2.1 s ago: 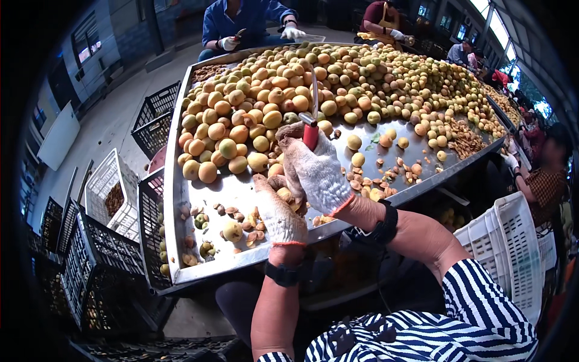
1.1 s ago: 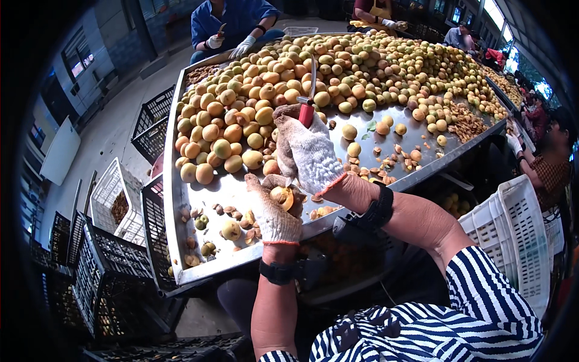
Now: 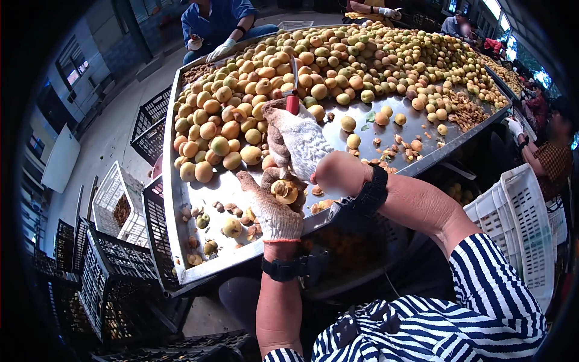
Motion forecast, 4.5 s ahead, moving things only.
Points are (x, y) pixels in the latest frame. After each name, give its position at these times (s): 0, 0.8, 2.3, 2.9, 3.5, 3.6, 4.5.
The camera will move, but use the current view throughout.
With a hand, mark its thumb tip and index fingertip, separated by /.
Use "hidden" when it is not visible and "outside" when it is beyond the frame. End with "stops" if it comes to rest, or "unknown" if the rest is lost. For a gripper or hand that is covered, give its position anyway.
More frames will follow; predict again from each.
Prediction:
red-handled curved knife: (293, 93) (287, 116) (393, 138) (376, 171) (376, 170) (373, 173) (361, 182)
greenish-yellow apricot: (210, 246) (210, 246) (220, 236) (337, 152) (357, 152) (352, 155) (334, 164)
left hand: (239, 174)/(278, 170) (247, 177)/(268, 163) (230, 235)/(218, 221) (343, 172)/(332, 136) (354, 160)/(349, 146) (348, 160)/(345, 149) (337, 176)/(325, 150)
right hand: (268, 109)/(268, 113) (268, 129)/(269, 135) (400, 151)/(390, 152) (381, 185)/(376, 179) (378, 183)/(375, 168) (374, 185)/(371, 171) (362, 194)/(359, 183)

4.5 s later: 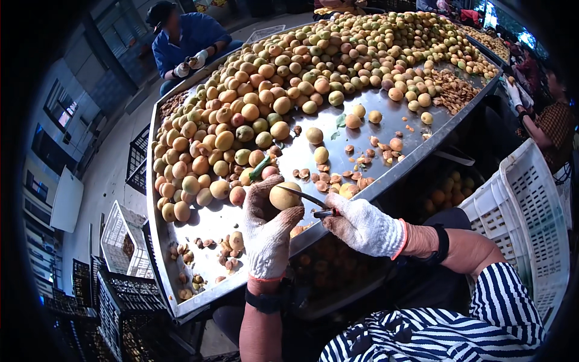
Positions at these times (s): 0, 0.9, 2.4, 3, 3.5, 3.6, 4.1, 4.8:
red-handled curved knife: (325, 207) (327, 203) (315, 218) (323, 214) (317, 219) (314, 218) (309, 213) (295, 218)
greenish-yellow apricot: (285, 196) (280, 201) (286, 210) (291, 208) (286, 214) (284, 213) (286, 209) (276, 216)
left hand: (293, 208)/(278, 180) (291, 209)/(283, 182) (308, 219)/(293, 197) (298, 217)/(292, 192) (307, 221)/(295, 200) (299, 217)/(292, 199) (298, 208)/(289, 193) (294, 231)/(292, 210)
right hand: (326, 222)/(323, 208) (326, 219)/(319, 191) (320, 229)/(315, 213) (326, 228)/(320, 214) (322, 234)/(318, 218) (321, 231)/(317, 218) (312, 227)/(297, 196) (295, 235)/(282, 216)

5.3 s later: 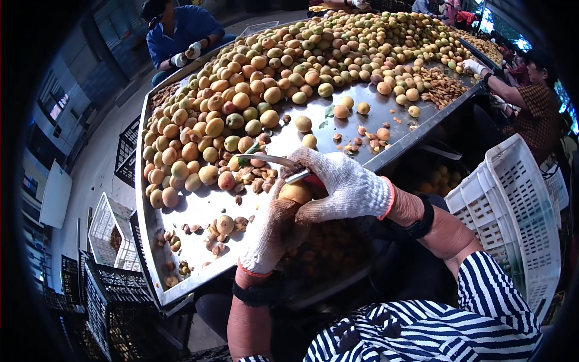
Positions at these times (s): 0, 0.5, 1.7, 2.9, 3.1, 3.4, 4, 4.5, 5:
red-handled curved knife: (298, 168) (306, 155) (315, 147) (340, 154) (300, 181) (295, 178) (291, 175) (277, 178) (320, 142)
greenish-yellow apricot: (295, 194) (301, 189) (289, 181) (259, 191) (272, 190) (282, 185) (281, 188) (280, 190) (298, 187)
left hand: (297, 207)/(300, 187) (302, 202)/(307, 188) (297, 182)/(297, 176) (219, 168)/(262, 156) (234, 174)/(267, 157) (292, 188)/(289, 163) (287, 180)/(284, 161) (261, 171)/(276, 158) (289, 183)/(273, 155)
right hand: (298, 216)/(285, 165) (298, 174)/(293, 162) (307, 160)/(303, 155) (324, 181)/(322, 167) (299, 192)/(293, 167) (295, 194)/(286, 169) (295, 195)/(292, 177) (285, 195)/(287, 184) (300, 144)/(297, 151)

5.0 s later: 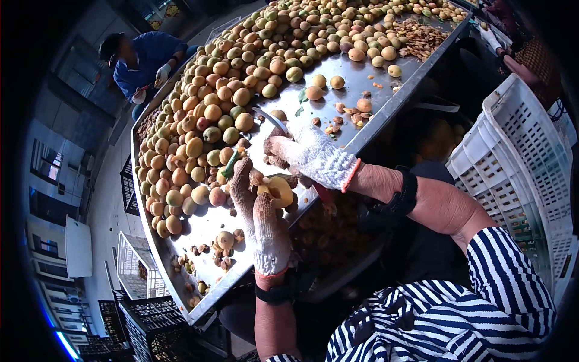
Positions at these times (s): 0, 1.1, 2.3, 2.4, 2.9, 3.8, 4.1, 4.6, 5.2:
red-handled curved knife: (289, 137) (311, 124) (306, 202) (313, 180) (306, 165) (299, 177) (290, 200) (289, 194) (297, 188)
pale blushed apricot: (225, 240) hidden (260, 211) (212, 234) (116, 263) hidden hidden hidden hidden
large yellow-orange apricot: (174, 224) (174, 224) (174, 224) (174, 224) (174, 224) (189, 214) (207, 214) (229, 203) (247, 189)
left hand: (262, 193)/(245, 165) (247, 237)/(236, 218) (279, 229)/(253, 191) (222, 241)/(198, 213) (128, 258)/(120, 255) (193, 224)/(187, 209) (212, 233)/(203, 195) (234, 216)/(233, 180) (248, 205)/(250, 173)
right hand: (268, 147)/(270, 152) (309, 124)/(302, 120) (310, 212)/(291, 193) (317, 196)/(305, 188) (305, 179)/(300, 186) (301, 191)/(292, 193) (296, 214)/(280, 196) (292, 207)/(284, 186) (300, 202)/(283, 175)

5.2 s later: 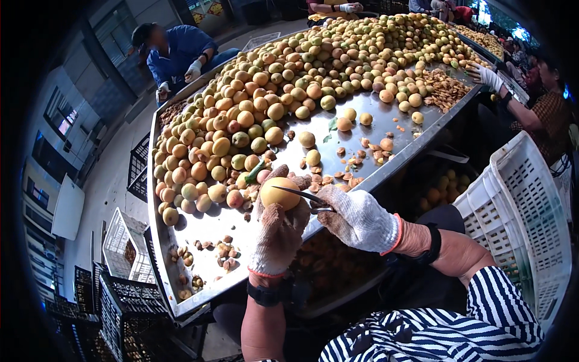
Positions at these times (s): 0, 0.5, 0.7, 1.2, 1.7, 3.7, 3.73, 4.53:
red-handled curved knife: (324, 204) (320, 202) (320, 202) (317, 207) (314, 205) (308, 206) (306, 209) (274, 204)
large yellow-orange apricot: (280, 195) (274, 199) (273, 199) (277, 201) (287, 208) (274, 215) (270, 219) (245, 206)
left hand: (275, 210)/(281, 182) (286, 206)/(278, 187) (264, 205)/(279, 184) (261, 208)/(282, 179) (288, 214)/(287, 195) (291, 219)/(285, 185) (289, 222)/(282, 190) (252, 203)/(256, 184)
right hand: (323, 217)/(313, 190) (316, 216)/(306, 187) (316, 213)/(305, 185) (314, 222)/(301, 187) (312, 222)/(304, 202) (310, 227)/(288, 195) (309, 230)/(286, 197) (281, 222)/(262, 193)

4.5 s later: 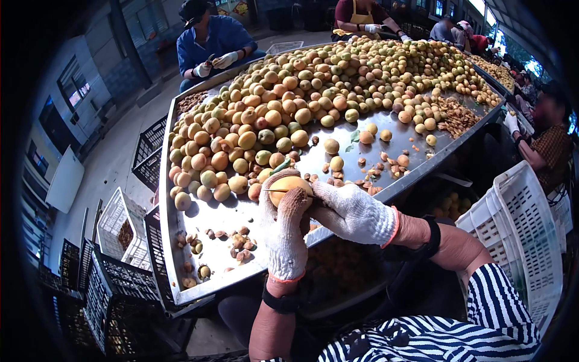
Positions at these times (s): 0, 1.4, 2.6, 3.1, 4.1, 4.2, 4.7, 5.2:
red-handled curved knife: (310, 196) (329, 175) (356, 182) (364, 146) (324, 205) (319, 206) (325, 193) (348, 150)
large yellow-orange apricot: (290, 192) (316, 196) (326, 202) (322, 201) (276, 191) (277, 189) (277, 194) (303, 205)
left hand: (294, 192)/(294, 176) (329, 198)/(314, 175) (333, 203)/(325, 183) (315, 186)/(317, 179) (247, 185)/(274, 173) (249, 187)/(271, 174) (248, 183)/(267, 168) (280, 188)/(296, 178)
right hand: (314, 215)/(299, 185) (324, 200)/(320, 173) (350, 199)/(347, 172) (350, 169)/(346, 171) (321, 214)/(325, 205) (317, 215)/(321, 205) (331, 200)/(323, 184) (302, 153)/(309, 117)

